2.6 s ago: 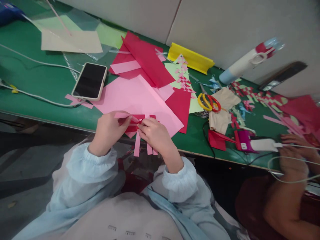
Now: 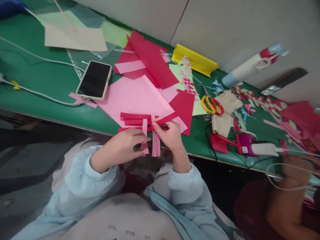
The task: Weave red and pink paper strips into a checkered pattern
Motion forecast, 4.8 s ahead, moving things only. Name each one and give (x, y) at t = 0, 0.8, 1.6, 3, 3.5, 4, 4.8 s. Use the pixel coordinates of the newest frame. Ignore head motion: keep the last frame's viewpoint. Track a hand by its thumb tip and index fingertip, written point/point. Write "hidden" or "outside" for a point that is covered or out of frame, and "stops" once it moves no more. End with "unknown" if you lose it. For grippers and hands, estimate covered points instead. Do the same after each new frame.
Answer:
left hand: (144, 147)/(150, 142) (144, 154)/(149, 145) (138, 134)/(139, 132) (138, 147)/(145, 145) (133, 143)/(143, 142) (134, 136)/(143, 133) (133, 133)/(138, 131)
right hand: (154, 123)/(152, 121) (163, 127)/(160, 125) (159, 130)/(160, 122) (156, 132)/(157, 128) (148, 150)/(149, 136) (148, 162)/(147, 137) (163, 117)/(161, 118)

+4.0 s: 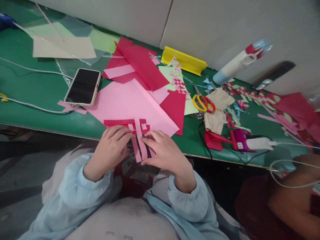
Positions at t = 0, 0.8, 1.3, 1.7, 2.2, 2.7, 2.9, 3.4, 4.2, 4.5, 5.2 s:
left hand: (125, 140)/(134, 136) (123, 137)/(129, 135) (125, 137)/(131, 134) (131, 135)/(134, 128) (130, 135)/(133, 131) (128, 136)/(131, 135) (127, 136)/(130, 133) (124, 135)/(130, 130) (125, 133)/(127, 124) (125, 134)/(127, 124) (122, 133)/(125, 126)
right hand: (141, 165)/(139, 140) (151, 119)/(151, 120) (143, 132)/(144, 130) (146, 125)/(147, 126) (143, 121)/(151, 115) (146, 129)/(149, 122) (145, 136)/(147, 131) (142, 145)/(142, 141) (140, 143)/(140, 139) (140, 141)/(141, 137) (142, 148)/(139, 146)

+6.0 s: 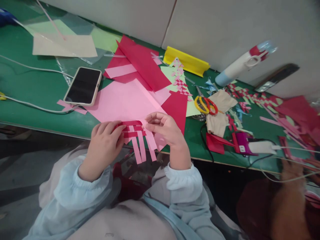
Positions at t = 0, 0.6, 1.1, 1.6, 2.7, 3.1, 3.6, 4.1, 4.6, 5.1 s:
left hand: (124, 135)/(126, 127) (123, 135)/(125, 126) (126, 136)/(129, 129) (128, 138)/(130, 123) (132, 137)/(135, 123) (134, 153)/(124, 166) (138, 155)/(137, 166) (135, 156)/(132, 167) (135, 152)/(134, 162) (135, 150)/(133, 159)
right hand: (144, 126)/(146, 120) (150, 117)/(153, 113) (150, 118)/(152, 114) (143, 135)/(143, 134) (149, 127)/(147, 126) (142, 128)/(137, 121) (139, 133)/(135, 120) (139, 132)/(135, 121) (140, 128)/(137, 122) (140, 128)/(137, 122)

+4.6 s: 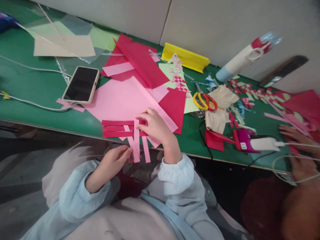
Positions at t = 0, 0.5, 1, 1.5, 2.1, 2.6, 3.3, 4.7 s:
red and pink woven paper strips: (130, 132) (130, 132) (130, 133) (129, 136) (128, 136) (130, 138) (128, 144) (143, 116)
left hand: (132, 149)/(131, 159) (132, 146)/(131, 155) (132, 147)/(131, 155) (131, 146)/(131, 152) (128, 147)/(125, 155) (130, 147)/(126, 156) (139, 146)/(139, 157) (134, 111)/(140, 100)
right hand: (137, 125)/(135, 119) (137, 125)/(135, 120) (137, 126)/(135, 122) (138, 126)/(136, 124) (137, 127)/(133, 124) (138, 127)/(134, 123) (137, 134)/(130, 130) (147, 114)/(142, 120)

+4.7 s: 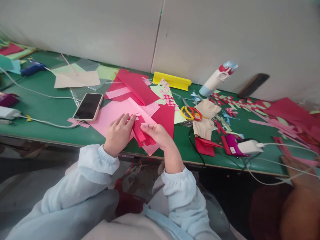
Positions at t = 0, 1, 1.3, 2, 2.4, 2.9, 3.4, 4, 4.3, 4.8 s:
red and pink woven paper strips: (138, 128) (137, 137) stops
left hand: (130, 125)/(136, 115) (147, 162)/(153, 153) (145, 161)/(153, 154) (145, 161)/(153, 154) (145, 161)/(153, 153) (146, 161)/(153, 153) (146, 162)/(153, 154) (146, 162)/(153, 154) (138, 150)/(143, 142) (127, 137)/(132, 128)
right hand: (140, 126)/(138, 132) (149, 141)/(145, 139) (148, 139)/(145, 139) (146, 136)/(145, 137) (144, 136)/(145, 136) (144, 136)/(144, 136) (145, 130)/(140, 127) (143, 127)/(139, 125) (141, 128)/(139, 127) (136, 160)/(136, 146)

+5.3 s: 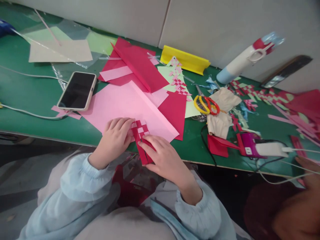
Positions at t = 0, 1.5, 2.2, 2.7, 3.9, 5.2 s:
left hand: (130, 132)/(136, 120) (127, 143)/(132, 137) (128, 140)/(130, 132) (111, 150)/(109, 143) (119, 149)/(126, 145) (140, 140)/(139, 138)
right hand: (145, 163)/(138, 144) (143, 150)/(142, 142) (136, 136)/(143, 137) (137, 134)/(134, 134) (126, 143)/(124, 141) (124, 161)/(124, 157)

